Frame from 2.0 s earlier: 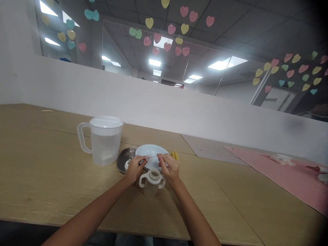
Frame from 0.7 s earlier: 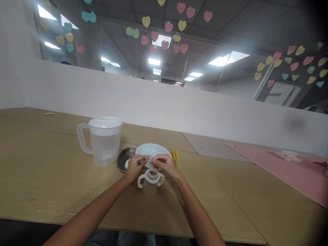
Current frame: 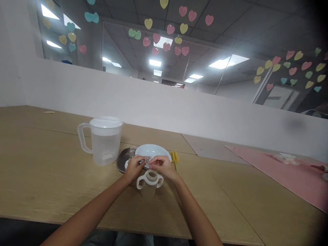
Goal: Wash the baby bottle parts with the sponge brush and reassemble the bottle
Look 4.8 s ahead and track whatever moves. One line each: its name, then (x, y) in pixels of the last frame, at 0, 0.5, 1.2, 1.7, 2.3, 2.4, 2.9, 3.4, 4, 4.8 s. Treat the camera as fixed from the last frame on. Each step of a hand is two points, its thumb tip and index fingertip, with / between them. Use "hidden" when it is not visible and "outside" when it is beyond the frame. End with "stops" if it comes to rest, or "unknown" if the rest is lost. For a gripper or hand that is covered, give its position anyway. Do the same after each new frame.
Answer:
thin wire straw brush: (149, 163) hidden hidden hidden (154, 158) (155, 159) (157, 160) (160, 160) (166, 159) (164, 155)
left hand: (147, 160)/(150, 159) (149, 161)/(151, 160) (150, 161)/(152, 160) (150, 160)/(152, 160) (150, 160)/(152, 160) (150, 161)/(152, 160) (151, 162)/(153, 161) (150, 162)/(152, 162) (150, 161)/(151, 162) (152, 153)/(154, 156)
right hand: (149, 167)/(150, 164) (148, 164)/(148, 163) (149, 161)/(148, 160) (151, 158)/(150, 161) (157, 156)/(157, 161) (159, 157)/(159, 162) (164, 158)/(163, 162) (169, 157)/(168, 163) (187, 157)/(186, 161) (178, 151)/(176, 154)

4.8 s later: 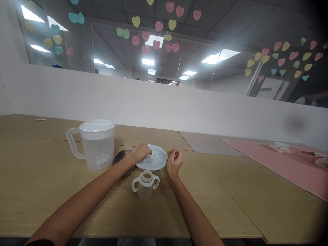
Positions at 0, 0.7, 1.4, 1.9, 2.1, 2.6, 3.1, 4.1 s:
thin wire straw brush: (160, 154) (155, 158) (157, 156) (155, 157) (154, 157) (153, 158) (149, 159) (149, 159)
clear weighted bottle straw: (149, 158) (148, 136) (149, 159) (150, 174) (149, 177) stops
white screw collar with nipple: (124, 166) (124, 166) (124, 166) (124, 166) (123, 166) (122, 164) (119, 161) (157, 133)
left hand: (148, 153)/(151, 156) (148, 140)/(150, 139) (152, 161)/(153, 159) (146, 171)/(151, 170) (137, 162)/(142, 163) (128, 163)/(126, 161) (117, 167)/(115, 161) (150, 134)/(146, 135)
right hand: (174, 148)/(172, 152) (171, 150)/(169, 154) (168, 152)/(166, 155) (168, 152)/(166, 156) (168, 152)/(166, 156) (168, 152)/(165, 153) (190, 160)/(186, 154) (156, 129)/(155, 130)

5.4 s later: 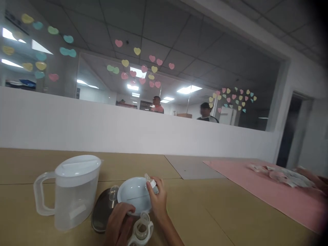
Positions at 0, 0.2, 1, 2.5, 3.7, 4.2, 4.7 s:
clear baby bottle with white handles: (140, 236) (140, 236) (135, 227) (134, 226) (136, 223) (136, 223) (138, 224)
white screw collar with nipple: (152, 184) (152, 182) (143, 202) (138, 208) (140, 206) (140, 207) (140, 209)
left hand: (130, 217)/(134, 212) (130, 234)/(134, 219) (134, 230)/(134, 211) (136, 229)/(135, 204) (139, 227)/(136, 207) (140, 229)/(136, 209) (140, 228)/(138, 206)
right hand: (150, 182)/(150, 177) (151, 181)/(150, 177) (150, 203)/(149, 191) (140, 212)/(138, 199) (144, 221)/(143, 200) (143, 222)/(140, 205) (144, 227)/(144, 207)

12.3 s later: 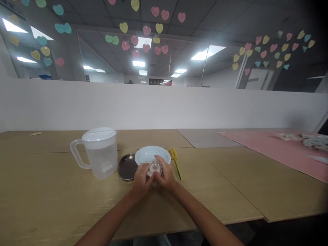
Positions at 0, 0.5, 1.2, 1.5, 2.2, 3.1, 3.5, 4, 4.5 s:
clear dome bottle cap: (155, 164) (156, 165) (156, 165) (156, 165) (157, 164) (164, 163) (165, 155) (163, 159) (162, 162)
left hand: (155, 173)/(155, 170) (155, 173)/(156, 169) (155, 173)/(156, 169) (155, 173)/(156, 168) (158, 177)/(156, 168) stops
right hand: (154, 171)/(155, 156) (157, 169)/(157, 157) (157, 169)/(157, 157) (157, 170)/(156, 157) (156, 165)/(154, 159) (164, 169)/(165, 151) (163, 156)/(166, 147) (166, 161)/(163, 150) (166, 159)/(161, 158)

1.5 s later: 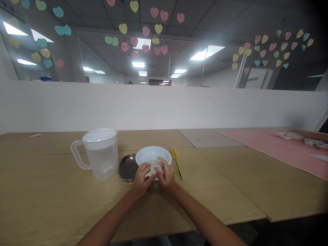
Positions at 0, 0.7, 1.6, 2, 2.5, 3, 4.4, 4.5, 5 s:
clear dome bottle cap: (157, 165) (158, 164) (165, 163) (166, 155) (164, 159) (163, 162) hidden hidden hidden
left hand: (156, 173)/(157, 168) (160, 177)/(157, 168) (160, 178)/(156, 168) (161, 178)/(156, 166) (161, 178)/(156, 168) (161, 179)/(156, 167) (161, 180)/(156, 162) (161, 180)/(156, 162) (160, 180)/(152, 158)
right hand: (158, 169)/(157, 157) (157, 164)/(155, 159) (165, 169)/(166, 151) (164, 156)/(166, 146) (167, 161)/(163, 150) (167, 158)/(162, 158) (156, 177)/(153, 166) (157, 176)/(153, 167) (165, 155)/(163, 152)

